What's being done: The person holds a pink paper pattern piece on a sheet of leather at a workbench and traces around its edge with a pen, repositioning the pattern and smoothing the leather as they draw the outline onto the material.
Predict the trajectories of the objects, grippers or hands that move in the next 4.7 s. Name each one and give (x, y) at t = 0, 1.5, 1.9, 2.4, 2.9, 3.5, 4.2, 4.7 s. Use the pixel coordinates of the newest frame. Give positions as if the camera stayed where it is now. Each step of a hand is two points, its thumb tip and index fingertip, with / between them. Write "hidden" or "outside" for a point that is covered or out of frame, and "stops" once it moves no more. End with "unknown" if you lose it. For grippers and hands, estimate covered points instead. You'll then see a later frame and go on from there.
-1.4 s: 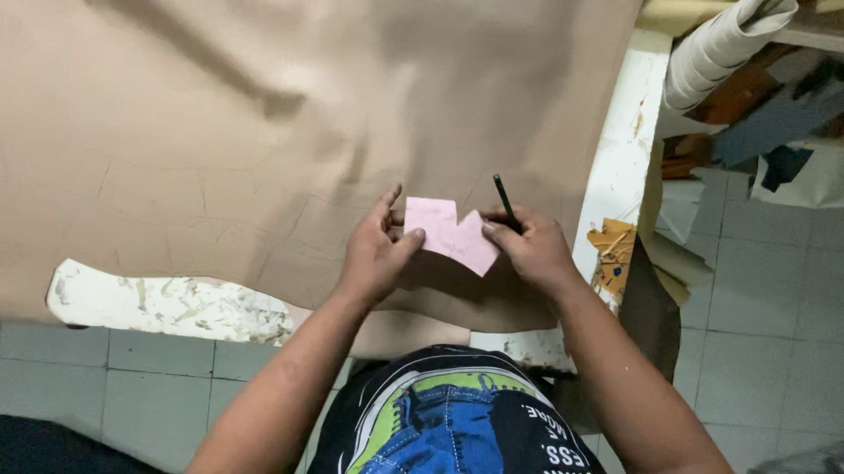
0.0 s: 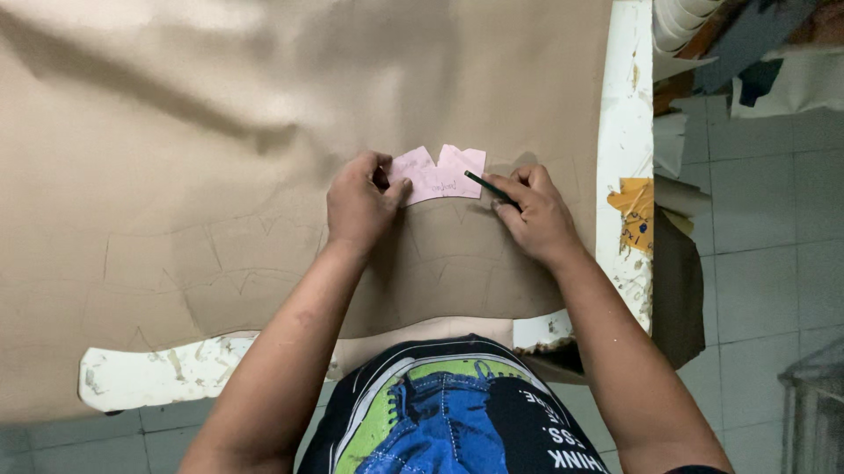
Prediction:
pink paper pattern piece: (438, 176) (453, 176) (454, 171) (457, 172) (461, 168) (462, 161) (437, 176) (449, 155)
dark green pen: (492, 190) (505, 193) (508, 188) (509, 190) (513, 189) (527, 133) (436, 144) (477, 109)
left hand: (407, 183)/(387, 164) (418, 184)/(401, 169) (419, 178)/(402, 161) (421, 180)/(404, 164) (426, 176)/(409, 157) (497, 223)/(487, 179) (509, 219)/(508, 196) (499, 212)/(501, 180)
right hand: (495, 206)/(489, 178) (514, 210)/(499, 184) (517, 206)/(502, 179) (519, 208)/(506, 182) (521, 204)/(505, 179) (522, 163)/(517, 152) (422, 162)/(429, 158) (453, 121)/(455, 117)

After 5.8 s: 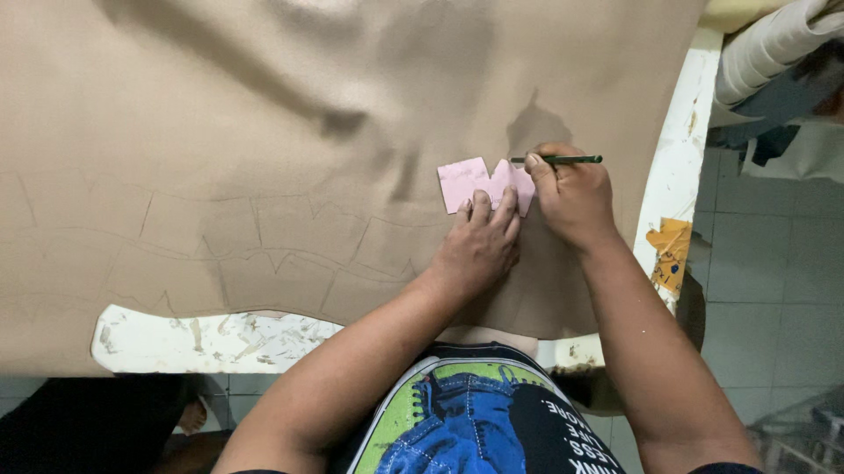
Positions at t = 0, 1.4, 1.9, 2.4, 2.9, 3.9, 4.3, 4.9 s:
pink paper pattern piece: (485, 184) (534, 202) (509, 199) (509, 199) (509, 199) (506, 202) (417, 199) (406, 199)
dark green pen: (558, 159) (521, 250) (593, 183) (658, 180) (653, 213) (550, 179) (478, 221) (467, 224)
large tan leather sheet: (334, 147) (334, 147) (344, 160) (340, 156) (341, 159) (315, 156) stops
left hand: (515, 251)/(512, 207) (525, 179)/(514, 204) (415, 208)/(408, 159) (377, 199)/(362, 154) (387, 209)/(367, 162) (427, 199)/(437, 161) (369, 172)/(381, 174) (367, 187)/(362, 167)
right hand: (534, 158)/(533, 159) (487, 244)/(490, 234) (579, 200)/(615, 174) (643, 197)/(656, 201) (619, 228)/(623, 213) (529, 216)/(558, 171) (469, 224)/(466, 208) (459, 232)/(466, 210)

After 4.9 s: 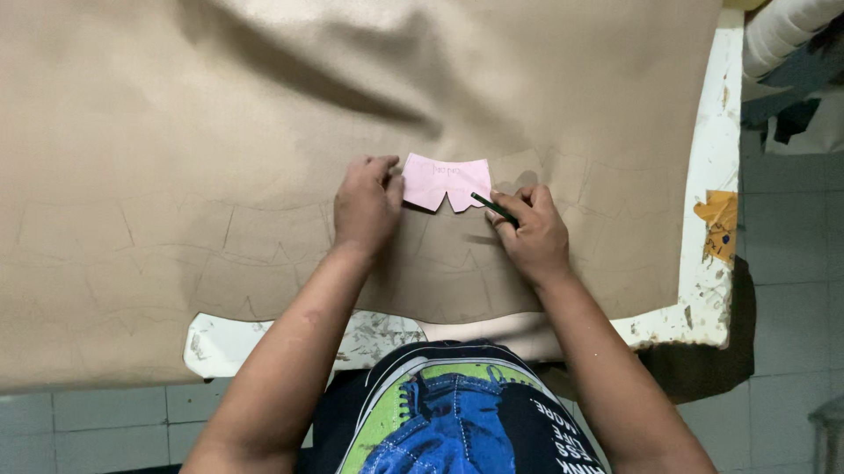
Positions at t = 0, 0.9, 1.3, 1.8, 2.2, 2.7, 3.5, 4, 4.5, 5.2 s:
pink paper pattern piece: (447, 180) (450, 179) (448, 179) (453, 174) (454, 174) (454, 174) (451, 170) (411, 183) (423, 162) (439, 162)
dark green pen: (497, 208) (508, 215) (497, 226) (499, 223) (499, 223) (500, 223) (497, 218) (431, 149) (441, 113) (537, 136)
left hand: (401, 181)/(395, 164) (401, 199)/(398, 186) (399, 201)/(396, 188) (404, 198)/(400, 185) (404, 197)/(401, 184) (410, 197)/(416, 183) (453, 218)/(459, 187) (484, 240)/(468, 190) (486, 235)/(475, 183) (475, 209)/(475, 183)
right hand: (490, 216)/(495, 196) (497, 227)/(502, 201) (498, 230)/(496, 201) (500, 229)/(498, 199) (501, 229)/(498, 200) (504, 228)/(498, 197) (502, 232)/(499, 201) (415, 163)/(416, 157) (421, 126)/(426, 123) (516, 141)/(520, 142)

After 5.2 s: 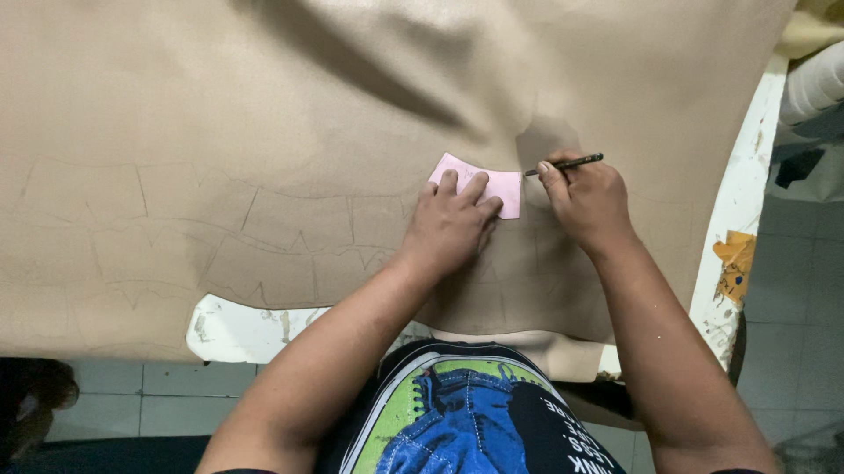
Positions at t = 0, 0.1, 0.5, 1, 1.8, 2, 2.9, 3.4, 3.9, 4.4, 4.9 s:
pink paper pattern piece: (475, 182) (491, 187) (498, 196) (495, 187) (494, 187) (495, 189) (473, 192) (444, 305) (371, 257) (377, 231) (370, 175)
dark green pen: (564, 163) (565, 178) (557, 234) (511, 213) (512, 207) (496, 221) (508, 264) (497, 290) (510, 258) (447, 211) (445, 203)
left hand: (493, 226)/(496, 200) (490, 217)/(493, 205) (494, 189)/(478, 205) (493, 155)/(474, 197) (489, 149)/(473, 192) (489, 148)/(475, 190) (441, 225)/(446, 169) (408, 324)/(431, 300) (343, 275)/(350, 267) (345, 218)/(318, 155) (333, 163)/(328, 141)
right hand: (543, 166)/(547, 166) (545, 180)/(546, 176) (532, 232)/(536, 228) (485, 209)/(487, 204) (487, 206)/(489, 203) (472, 221)/(475, 216) (508, 286)/(516, 261) (493, 307)/(485, 291) (480, 270)/(464, 270) (419, 233)/(420, 214) (437, 222)/(436, 203)

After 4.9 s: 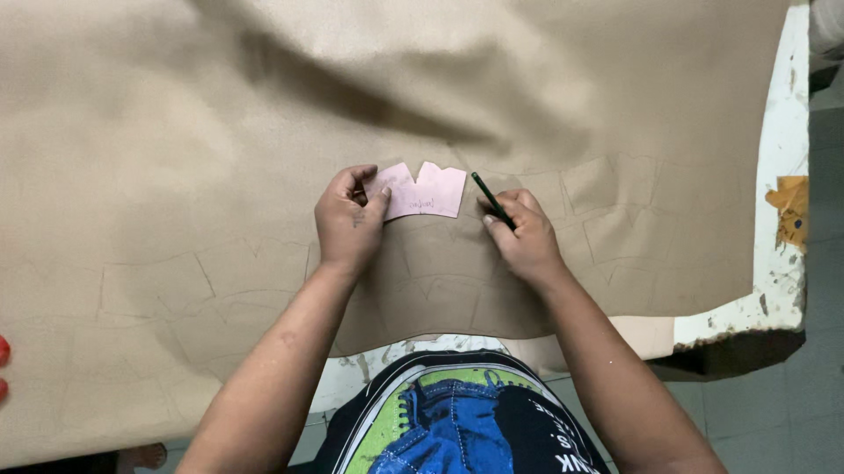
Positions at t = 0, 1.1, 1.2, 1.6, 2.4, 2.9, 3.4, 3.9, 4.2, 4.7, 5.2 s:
pink paper pattern piece: (419, 192) (418, 196) (417, 196) (418, 196) (419, 197) (410, 191) (394, 184) (382, 206) (380, 197) (395, 188) (402, 188)
dark green pen: (493, 201) (458, 237) (458, 237) (457, 237) (456, 241) (529, 157) (387, 185) (368, 173) (377, 153) (435, 151) (453, 137)
left hand: (384, 189)/(374, 170) (386, 196)/(373, 181) (385, 196)/(372, 182) (386, 199)/(372, 183) (387, 204)/(382, 184) (438, 245)/(437, 204) (451, 257)/(445, 221) (456, 242)/(446, 207) (452, 241)/(443, 202) (446, 246)/(442, 201) (449, 244)/(438, 197)
right hand: (489, 221)/(483, 203) (473, 249)/(464, 224) (474, 249)/(463, 224) (471, 249)/(463, 222) (470, 249)/(460, 221) (508, 174)/(500, 168) (372, 208)/(380, 203) (354, 189)/(362, 183) (359, 171)/(362, 166) (411, 161)/(414, 154) (426, 147)/(432, 143)

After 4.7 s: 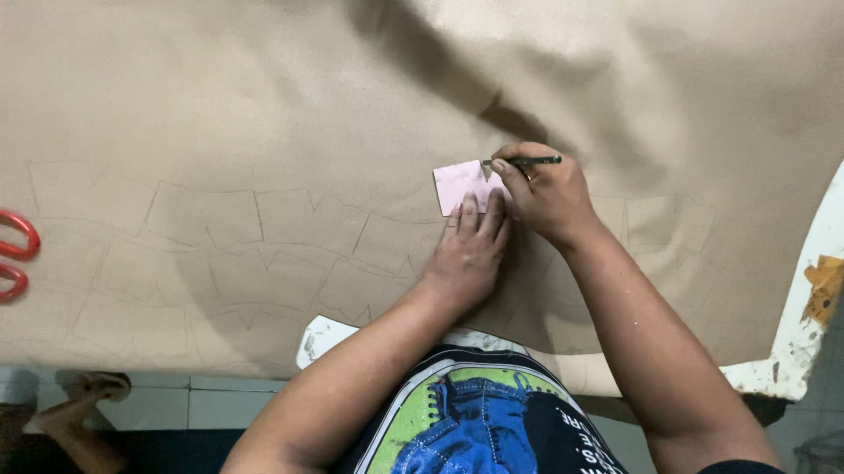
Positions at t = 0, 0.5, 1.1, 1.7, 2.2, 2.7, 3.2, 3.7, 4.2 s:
pink paper pattern piece: (471, 186) (481, 188) (484, 188) (501, 189) (511, 195) (504, 196) (475, 193) stops
dark green pen: (524, 161) (543, 152) (585, 178) (572, 251) (524, 239) (497, 240) (576, 310) (578, 300) (571, 296)
left hand: (497, 252)/(504, 209) (501, 251)/(504, 205) (502, 247)/(508, 201) (490, 220)/(510, 209) (503, 176)/(494, 187) (489, 184)/(487, 181) (375, 296)/(383, 263) (325, 305)/(317, 268) (321, 308)/(310, 266)
right hand: (498, 165)/(500, 159) (515, 155)/(519, 152) (557, 179)/(559, 175) (546, 242)/(542, 238) (496, 230)/(496, 221) (473, 242)/(470, 235) (583, 323)/(588, 303) (581, 309)/(590, 297) (576, 307)/(584, 295)

